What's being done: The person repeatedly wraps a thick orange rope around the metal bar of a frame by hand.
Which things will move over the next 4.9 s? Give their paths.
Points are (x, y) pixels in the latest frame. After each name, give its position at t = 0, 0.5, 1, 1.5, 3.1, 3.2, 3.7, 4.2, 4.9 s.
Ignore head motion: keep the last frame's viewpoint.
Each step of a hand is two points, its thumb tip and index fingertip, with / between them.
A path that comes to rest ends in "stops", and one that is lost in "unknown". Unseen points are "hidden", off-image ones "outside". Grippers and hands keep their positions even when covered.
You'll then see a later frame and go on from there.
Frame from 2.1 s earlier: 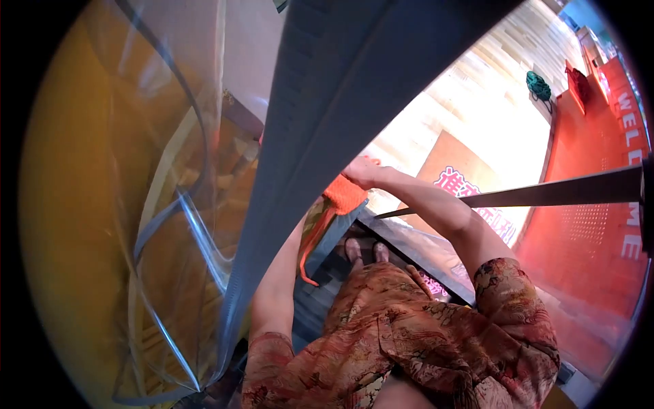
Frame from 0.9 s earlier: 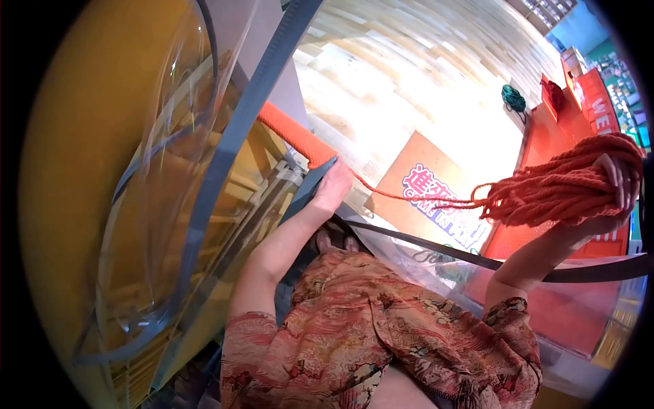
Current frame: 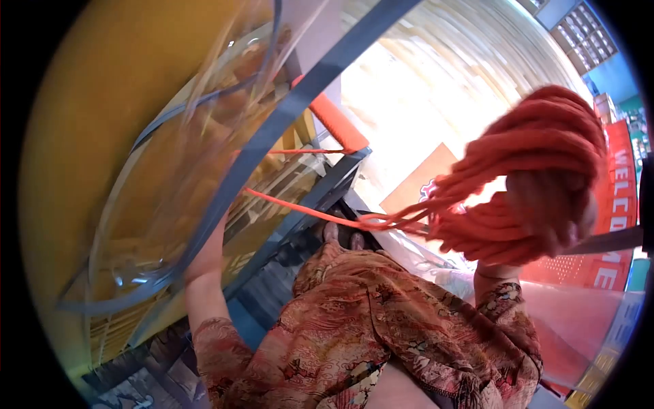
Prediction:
coiled orange rope: (516, 176) (252, 181) (299, 140) (345, 137) (559, 149) (568, 183) (598, 233) (529, 155) (289, 170)
left hand: (254, 172)/(250, 175) (226, 169)/(222, 160) (290, 157)/(280, 134) (335, 132)/(330, 128) (417, 217)/(421, 160) (430, 228)/(436, 190) (389, 195)/(385, 196) (234, 276)/(236, 272) (296, 170)/(277, 149)
right hand: (609, 243)/(605, 211) (253, 154)/(241, 138) (293, 156)/(288, 159) (353, 120)/(350, 87) unknown

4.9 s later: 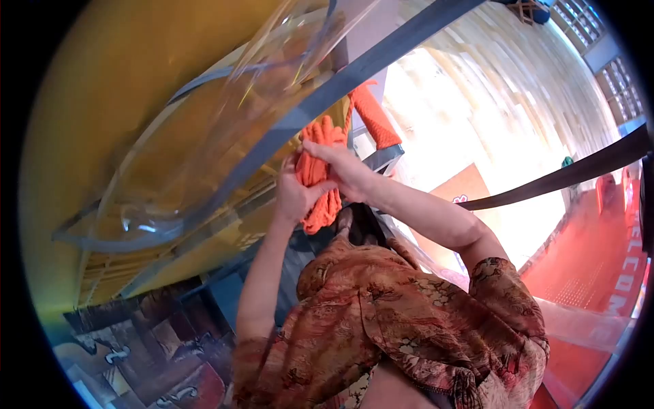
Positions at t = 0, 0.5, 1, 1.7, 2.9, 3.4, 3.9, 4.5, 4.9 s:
coiled orange rope: (320, 172) (315, 177) (256, 206) (272, 173) (391, 133) (405, 139) (495, 158) (524, 207) (348, 148)
left hand: (326, 172)/(311, 149) (305, 161)/(304, 155) (209, 198)/(212, 191) (258, 162)/(259, 160) (388, 131)/(393, 130) unknown
right hand: (309, 143)/(297, 146) (315, 163)/(320, 174) (342, 112)/(335, 100) (411, 161)/(407, 157) (384, 123)/(385, 124) (402, 129)/(402, 129) (510, 148)/(505, 149) (599, 226)/(587, 253) (404, 121)/(406, 144)

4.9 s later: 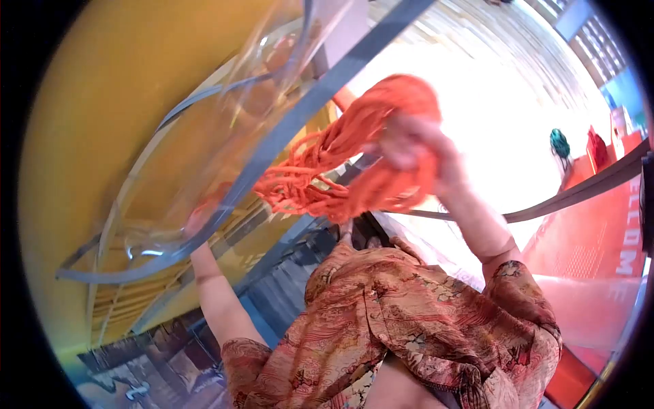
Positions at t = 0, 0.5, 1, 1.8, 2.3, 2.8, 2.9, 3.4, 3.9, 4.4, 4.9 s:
coiled orange rope: (358, 153) (338, 148) (342, 170) (425, 149) (505, 170) (439, 198) (439, 196) (405, 180) (231, 353) (219, 396) (191, 391)
left hand: (184, 204)/(189, 200) (351, 162)/(331, 140) (338, 136)/(339, 133) (338, 125)/(346, 132) (445, 155)/(450, 167) (456, 172)/(468, 186) (451, 174)/(462, 185) (365, 198)/(381, 214) unknown
right hand: (413, 118)/(418, 142) (338, 135)/(328, 141) (392, 126)/(387, 131) (437, 135)/(434, 135) (511, 163)/(508, 150) (442, 186)/(453, 155) (430, 195)/(451, 151) (435, 163)/(427, 161) (368, 253)/(345, 222) (355, 278)/(342, 269) (440, 209)/(439, 208)

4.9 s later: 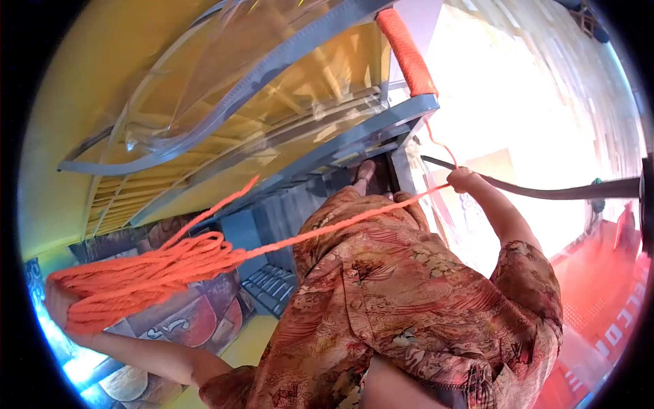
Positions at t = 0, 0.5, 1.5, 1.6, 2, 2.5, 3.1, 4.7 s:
coiled orange rope: (143, 278) (201, 232) (302, 170) (306, 170) (259, 181) (221, 197) (314, 90) (611, 238)
right hand: (457, 187)/(456, 185) (427, 136)/(400, 139) (325, 188)/(303, 151) (325, 210)/(300, 178) (425, 131)/(421, 127) (397, 75)/(388, 51) (426, 71)/(421, 67) unknown

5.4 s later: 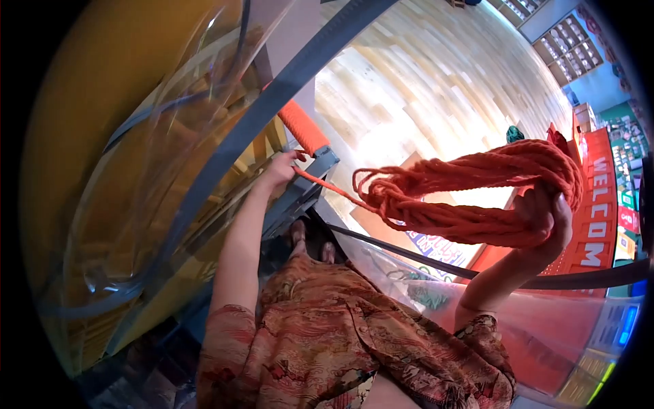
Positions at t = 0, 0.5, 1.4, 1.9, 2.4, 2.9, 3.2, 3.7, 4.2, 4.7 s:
coiled orange rope: (475, 194) (482, 189) (403, 264) (266, 215) (262, 214) (198, 196) (252, 185) (292, 151) (321, 129) (429, 144)
left hand: (295, 163)/(298, 161) (335, 146)/(330, 140) (266, 160)/(271, 162) (242, 216)/(240, 204) (232, 199)/(230, 192) (179, 196)/(182, 191) (257, 163)/(257, 159) (310, 148)/(311, 147) (312, 130)/(318, 132) (282, 141)/(291, 147)
right hand: (564, 194)/(550, 191) (543, 202)/(525, 167) (486, 331)/(443, 353) (248, 202)/(247, 199) (276, 199)/(273, 194) (329, 131)/(329, 124) (334, 120)/(337, 115) (329, 158)/(326, 158) (324, 149)/(322, 139) (437, 109)/(433, 112)

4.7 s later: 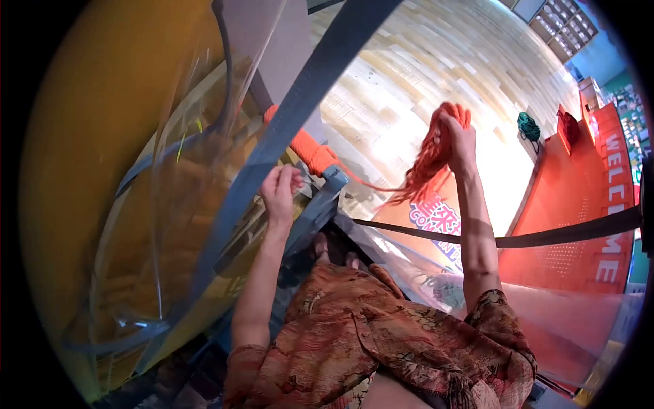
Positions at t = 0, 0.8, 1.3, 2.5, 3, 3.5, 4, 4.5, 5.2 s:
coiled orange rope: (437, 151) (274, 344) (290, 320) (269, 302) (257, 249) (244, 218) (258, 175) (273, 164) hidden
left hand: (289, 166)/(299, 171) (268, 318)/(280, 318) (233, 318)/(235, 317) (205, 261)/(207, 260) (264, 227)/(246, 210) (229, 172)/(225, 162) (241, 150)/(239, 142) (276, 148)/(279, 149) (296, 154)/(297, 152)
right hand: (442, 114)/(438, 118) (293, 359)/(284, 355) (292, 356)/(296, 345) (275, 315)/(275, 314) (240, 208)/(230, 216) (335, 136)/(340, 154) (324, 169)/(317, 166) (337, 162)/(331, 162) (361, 125)/(358, 126)

